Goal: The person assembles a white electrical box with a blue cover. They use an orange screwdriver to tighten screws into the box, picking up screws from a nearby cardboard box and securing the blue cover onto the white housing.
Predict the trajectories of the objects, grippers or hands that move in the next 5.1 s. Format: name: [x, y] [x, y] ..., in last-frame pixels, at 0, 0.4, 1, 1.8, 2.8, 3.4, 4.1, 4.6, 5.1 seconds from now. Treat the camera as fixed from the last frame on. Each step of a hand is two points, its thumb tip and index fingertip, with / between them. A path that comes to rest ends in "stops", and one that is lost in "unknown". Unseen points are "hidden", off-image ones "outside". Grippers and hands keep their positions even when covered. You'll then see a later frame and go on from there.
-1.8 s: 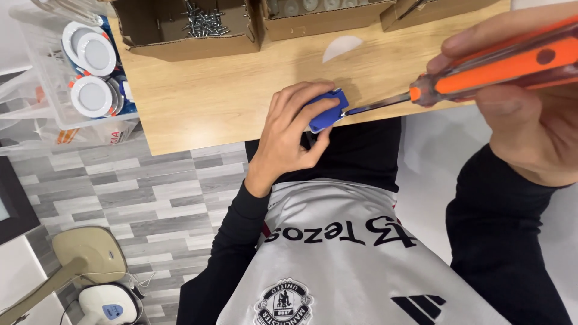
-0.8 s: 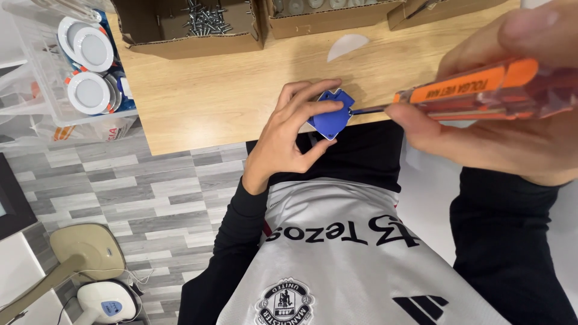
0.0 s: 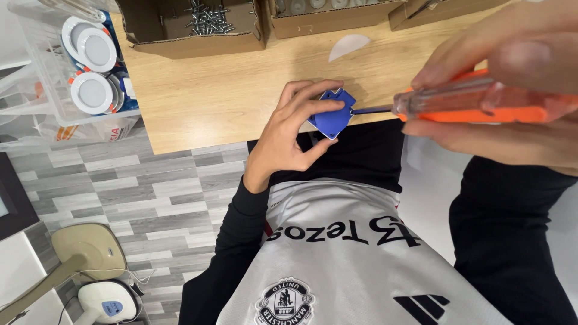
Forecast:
orange-handled screwdriver: [443, 104] [445, 106] [449, 107] [449, 118] [440, 131] [431, 132] [423, 119] [442, 120] [430, 133]
right hand: [414, 128]/[426, 96] [414, 109]/[499, 55] [437, 124]/[445, 95] [474, 126]/[423, 63] [459, 120]/[426, 99] [386, 135]/[434, 86] [389, 97]/[383, 100] [367, 131]/[454, 78] [458, 112]/[394, 124]

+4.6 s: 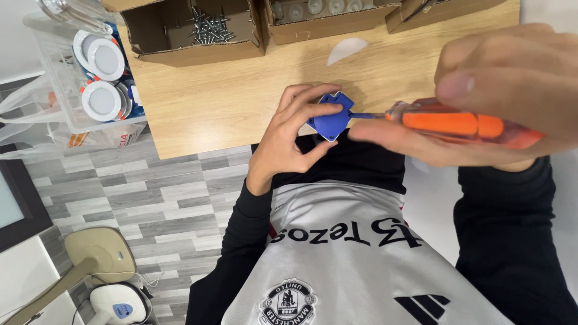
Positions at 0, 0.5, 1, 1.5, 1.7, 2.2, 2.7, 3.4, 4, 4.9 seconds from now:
orange-handled screwdriver: [433, 121] [424, 134] [418, 107] [468, 49] [352, 33] [269, 13] [299, 36] [346, 98] [410, 124] [404, 153]
white electrical box with blue cover: [331, 116] [331, 115] [329, 114] [330, 109] [331, 101] [323, 100] stops
small silver screw: hidden hidden hidden hidden hidden hidden [197, 23] [201, 87] [265, 100] [289, 157]
left hand: [338, 138]/[340, 110] [338, 138]/[338, 109] [340, 139]/[336, 107] [339, 134]/[331, 101] [345, 125]/[327, 91] [294, 146]/[295, 136] [272, 142]/[279, 134] [275, 139]/[275, 133] [314, 176]/[311, 167] [295, 164]/[290, 160]
right hand: [362, 133]/[443, 79] [449, 112]/[389, 126] [382, 142]/[408, 90] [558, 65]/[526, 28] [380, 36]/outside [280, 27]/[297, 14] [325, 49]/[363, 30] [386, 117]/[441, 100] [467, 144]/[506, 134] [453, 171]/[485, 155]

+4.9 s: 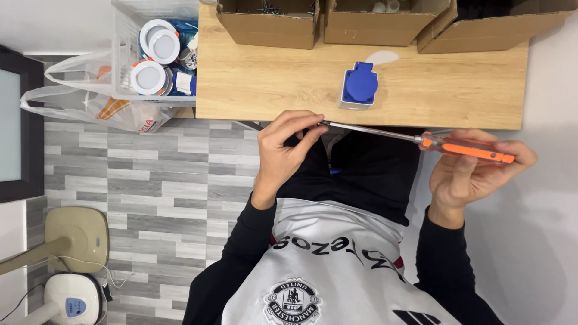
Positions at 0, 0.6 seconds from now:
left hand: [325, 128]/[322, 120] [320, 134]/[314, 133]

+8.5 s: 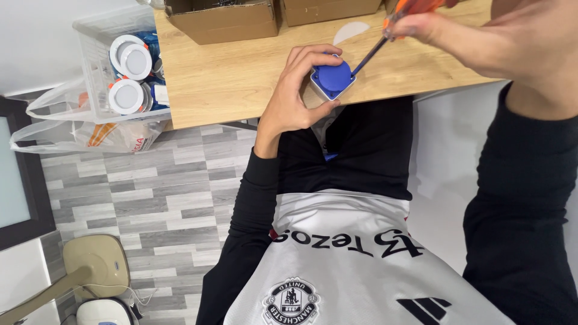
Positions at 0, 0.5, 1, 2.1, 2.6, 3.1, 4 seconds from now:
orange-handled screwdriver: hidden hidden [413, 17] hidden hidden outside outside
white electrical box with blue cover: [331, 78] [333, 77] [334, 75] [328, 72] [344, 68] [345, 64] [328, 47]
left hand: [340, 102]/[340, 64] [342, 101]/[342, 64] [344, 97]/[342, 61] [362, 268]/[371, 265] [337, 94]/[359, 64] [348, 92]/[356, 58] [380, 219]/[381, 213]

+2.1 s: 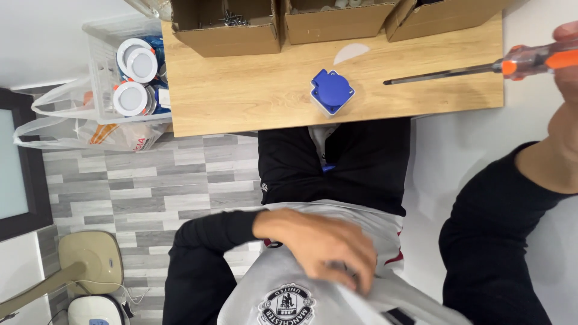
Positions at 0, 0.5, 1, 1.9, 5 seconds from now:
white electrical box with blue cover: [331, 92] [348, 90] [350, 89] [335, 82] [335, 82]
left hand: [357, 287]/[365, 284] [339, 112]/[362, 85] [351, 110]/[359, 79] [377, 236]/[378, 231] outside

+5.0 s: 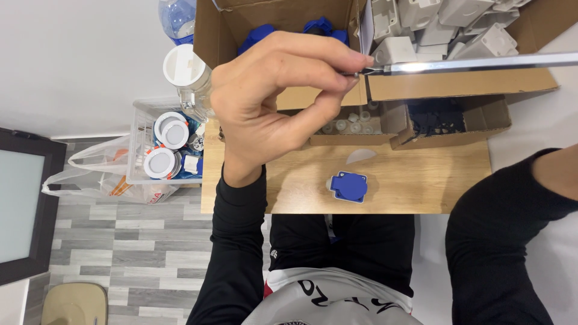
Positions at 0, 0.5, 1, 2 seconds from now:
orange-handled screwdriver: hidden hidden [488, 170] [427, 205]
white electrical box with blue cover: [348, 186] [348, 186] [348, 186] [349, 206]
small silver screw: [353, 74] [359, 86] [370, 207] [374, 238]
left hand: [346, 76]/[342, 87] [346, 90]/[338, 107] [352, 216]/[361, 193] [357, 226]/[362, 200]

